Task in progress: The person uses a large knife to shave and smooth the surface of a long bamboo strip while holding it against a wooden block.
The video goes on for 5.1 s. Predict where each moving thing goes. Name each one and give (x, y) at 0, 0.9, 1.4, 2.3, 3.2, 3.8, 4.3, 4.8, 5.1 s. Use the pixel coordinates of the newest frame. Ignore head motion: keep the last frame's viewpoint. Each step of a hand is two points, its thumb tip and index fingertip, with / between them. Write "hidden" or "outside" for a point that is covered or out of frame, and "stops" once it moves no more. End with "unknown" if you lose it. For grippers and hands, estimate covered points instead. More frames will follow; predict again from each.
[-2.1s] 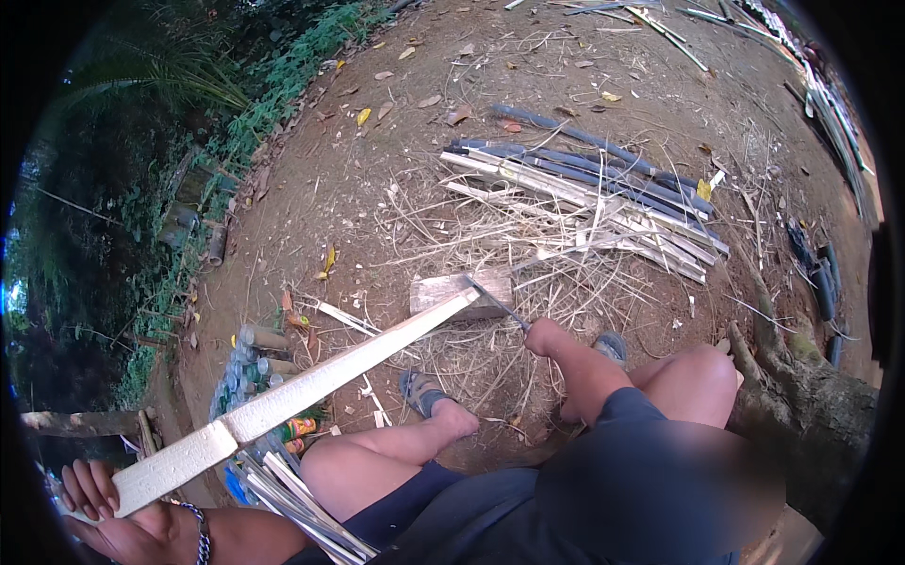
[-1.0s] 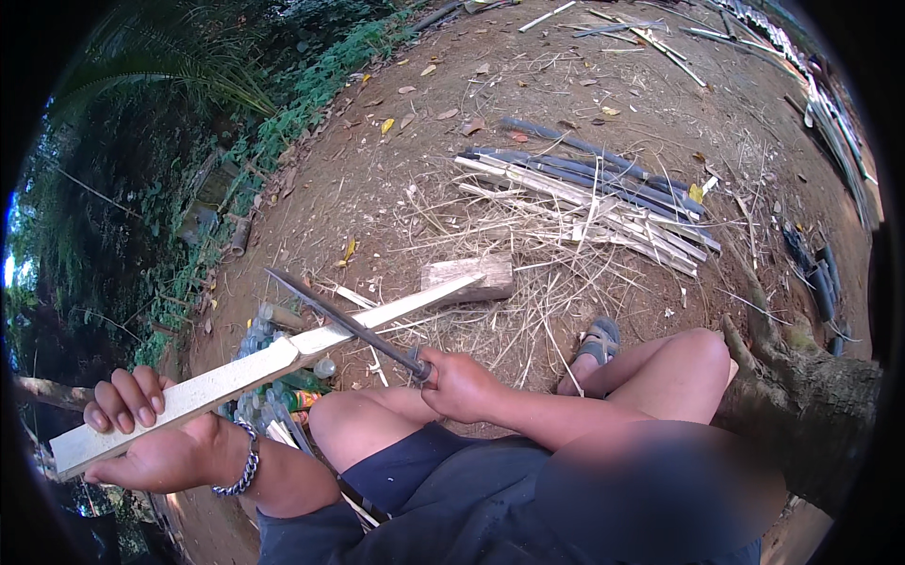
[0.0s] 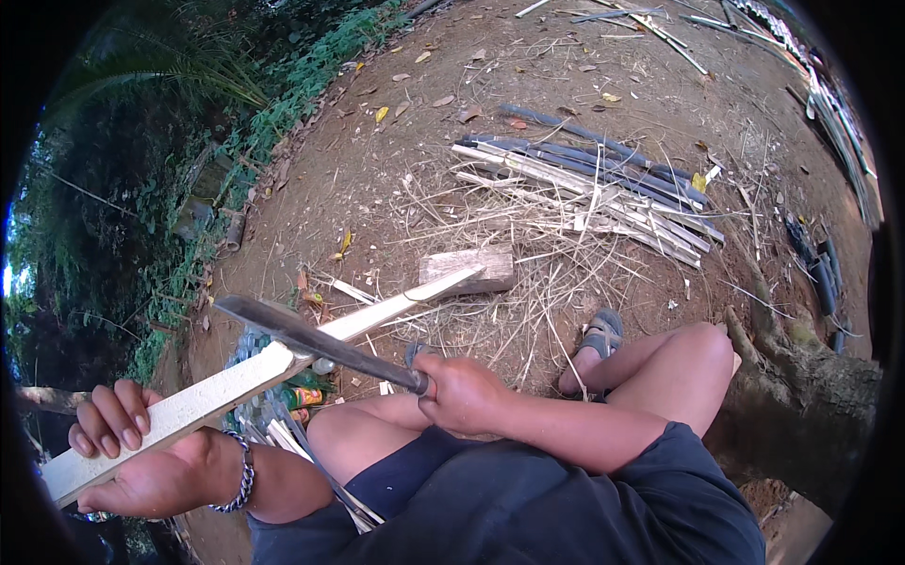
long bamboo strip: (266, 370) (286, 343) (286, 328) (298, 322) (298, 329) (300, 325) (301, 331) (299, 333) (290, 336)
large knife: (328, 346) (386, 331) (455, 288) (503, 280) (469, 273) (444, 283) (454, 273) (494, 277) (505, 276)
left hand: (84, 511)/(95, 439) (63, 459)/(87, 410) (51, 410)/(82, 372) (43, 382)/(80, 373) (48, 392)/(79, 375) (48, 386)/(82, 371) (54, 416)/(80, 381) (69, 425)/(93, 405) (69, 414)/(93, 401)
right hand: (428, 394)/(426, 377) (457, 348)/(455, 334) (495, 326)/(496, 319) (513, 317)/(515, 313) (491, 317)/(495, 312) (494, 322)/(497, 317) (483, 319)/(487, 316) (513, 317)/(517, 311) (519, 311)/(523, 312)

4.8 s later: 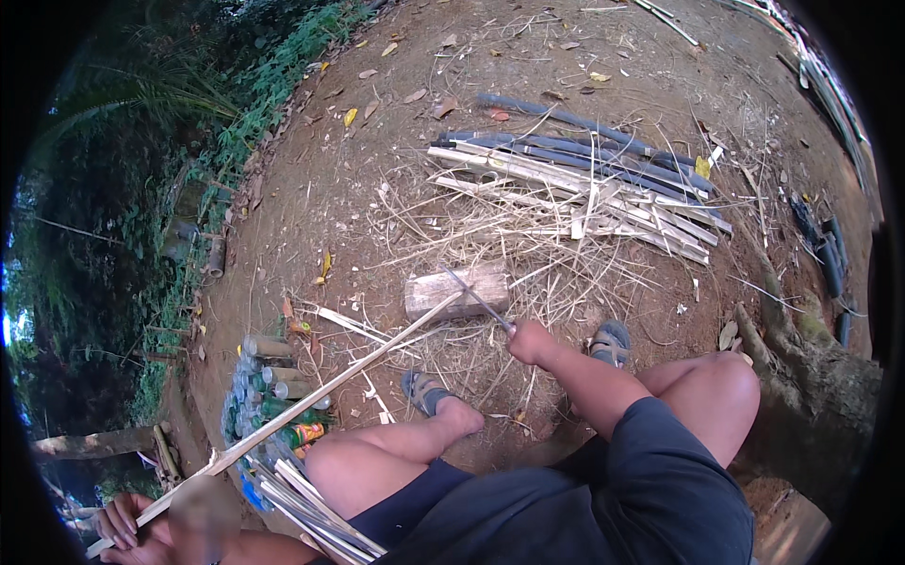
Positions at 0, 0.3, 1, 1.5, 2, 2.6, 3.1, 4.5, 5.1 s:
long bamboo strip: (276, 421) (268, 424) (242, 477) (246, 488) (251, 472) (258, 430) (262, 417) (243, 490) (239, 478)
large knife: (482, 302) (494, 297) (365, 359) (347, 368) (317, 398) (469, 304) (501, 304) (328, 382) (318, 376)
right hand: (507, 345)/(510, 337) (512, 336)/(518, 334) (432, 412)/(436, 401) (428, 431)/(424, 414) (423, 428)/(422, 413) (492, 349)/(493, 343) (517, 334)/(520, 330) (411, 424)/(410, 411) (409, 424)/(408, 409)

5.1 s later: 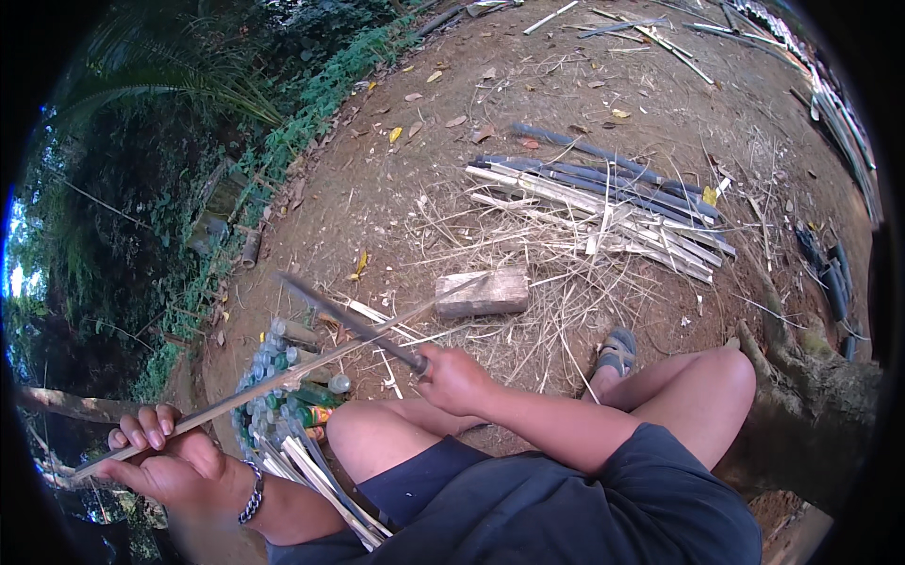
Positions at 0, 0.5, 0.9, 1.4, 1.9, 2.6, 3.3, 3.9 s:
long bamboo strip: (279, 380) (281, 375) (290, 357) (297, 354) (301, 348) (301, 360) stops
large knife: (359, 326) (358, 335) (369, 322) (423, 296) (442, 289) (368, 337) (503, 293) (398, 311)
left hand: (103, 471)/(124, 441) (95, 464)/(117, 435) (86, 443)/(109, 421) (77, 406)/(102, 400) (88, 415)/(112, 396) (94, 426)/(117, 420) (99, 424)/(121, 420) (121, 434)/(145, 431)
right hand: (434, 379)/(434, 367) (440, 372)/(442, 364) (447, 361)/(451, 352) (481, 332)/(485, 327) (475, 333)/(481, 333) (451, 352)/(452, 344) (521, 323)/(526, 324) (454, 346)/(456, 340)

